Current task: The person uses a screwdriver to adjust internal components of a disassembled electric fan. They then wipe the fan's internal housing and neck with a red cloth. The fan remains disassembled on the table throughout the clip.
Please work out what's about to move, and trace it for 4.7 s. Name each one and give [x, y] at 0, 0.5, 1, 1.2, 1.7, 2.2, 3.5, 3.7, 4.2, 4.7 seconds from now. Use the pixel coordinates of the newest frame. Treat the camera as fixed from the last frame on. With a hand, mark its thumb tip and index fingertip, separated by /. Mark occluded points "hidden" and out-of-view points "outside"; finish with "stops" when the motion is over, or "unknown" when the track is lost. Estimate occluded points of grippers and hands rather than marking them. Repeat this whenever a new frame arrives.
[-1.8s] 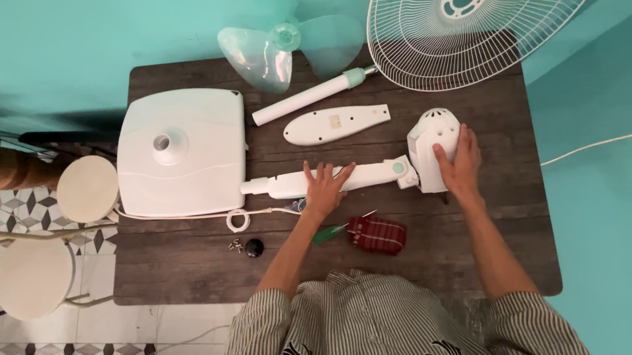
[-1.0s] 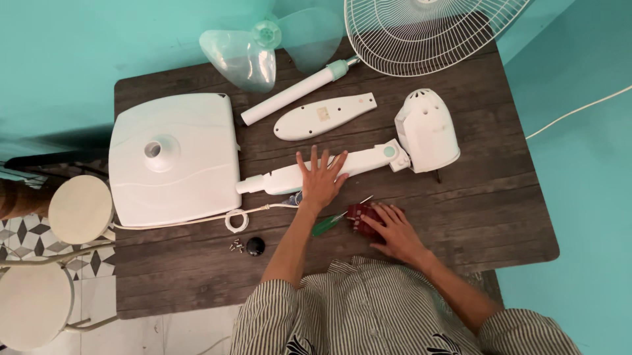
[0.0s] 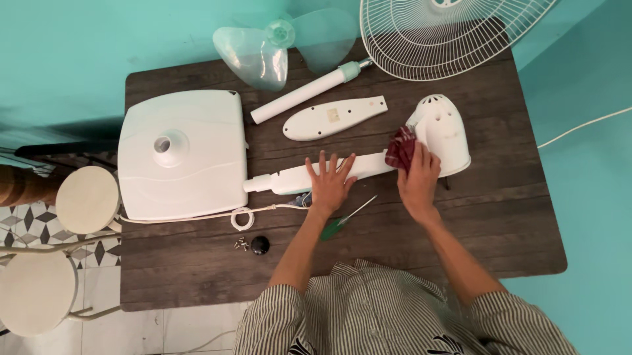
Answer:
red plaid cloth: [402, 151] [392, 153] [378, 159] [382, 157] [387, 153] [376, 157] [391, 150] [391, 151] [364, 162] [382, 155]
left hand: [355, 176]/[353, 153] [354, 177]/[351, 153] [354, 176]/[343, 150] [350, 175]/[341, 151] [349, 178]/[331, 158] [348, 177]/[329, 156] [344, 175]/[329, 155] stops
right hand: [402, 169]/[416, 141] [384, 166]/[392, 141] [366, 179]/[374, 153] [375, 174]/[381, 148] [372, 171]/[385, 145] [369, 181]/[373, 149] [380, 176]/[385, 144] [378, 174]/[386, 143] [356, 190]/[356, 158] [374, 181]/[377, 149]

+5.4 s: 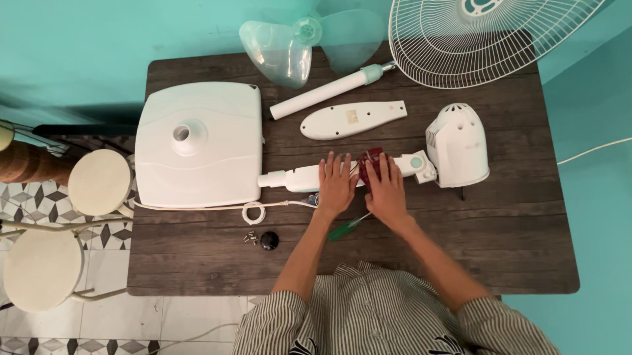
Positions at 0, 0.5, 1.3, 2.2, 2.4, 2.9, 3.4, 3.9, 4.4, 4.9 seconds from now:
red plaid cloth: [374, 166] [400, 159] [418, 161] [418, 163] [416, 160] [416, 165] [398, 162] [395, 164] [379, 164] [396, 163]
right hand: [370, 195]/[369, 162] [390, 182]/[396, 151] [410, 177]/[411, 152] [411, 180]/[414, 154] [406, 174]/[412, 147] [405, 190]/[412, 158] [384, 182]/[395, 151] [388, 190]/[391, 157] [372, 190]/[373, 156] [388, 188]/[391, 155]

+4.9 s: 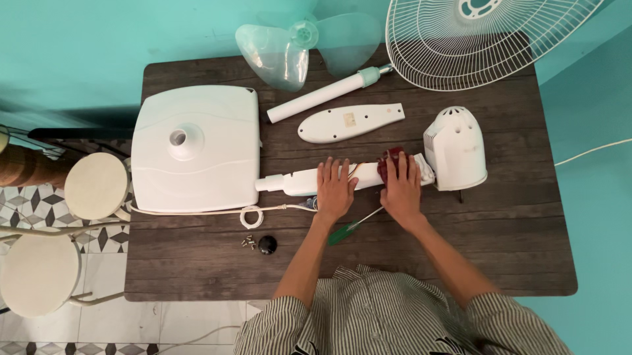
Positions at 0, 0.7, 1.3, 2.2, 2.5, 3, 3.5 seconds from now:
red plaid cloth: [394, 166] [389, 170] [382, 167] [379, 166] [377, 171] [408, 160] [411, 169]
right hand: [386, 190]/[389, 158] [384, 196]/[384, 163] [374, 192]/[375, 159] [370, 190]/[371, 156] [370, 197]/[370, 164] [393, 176]/[403, 147] [402, 190]/[409, 160]

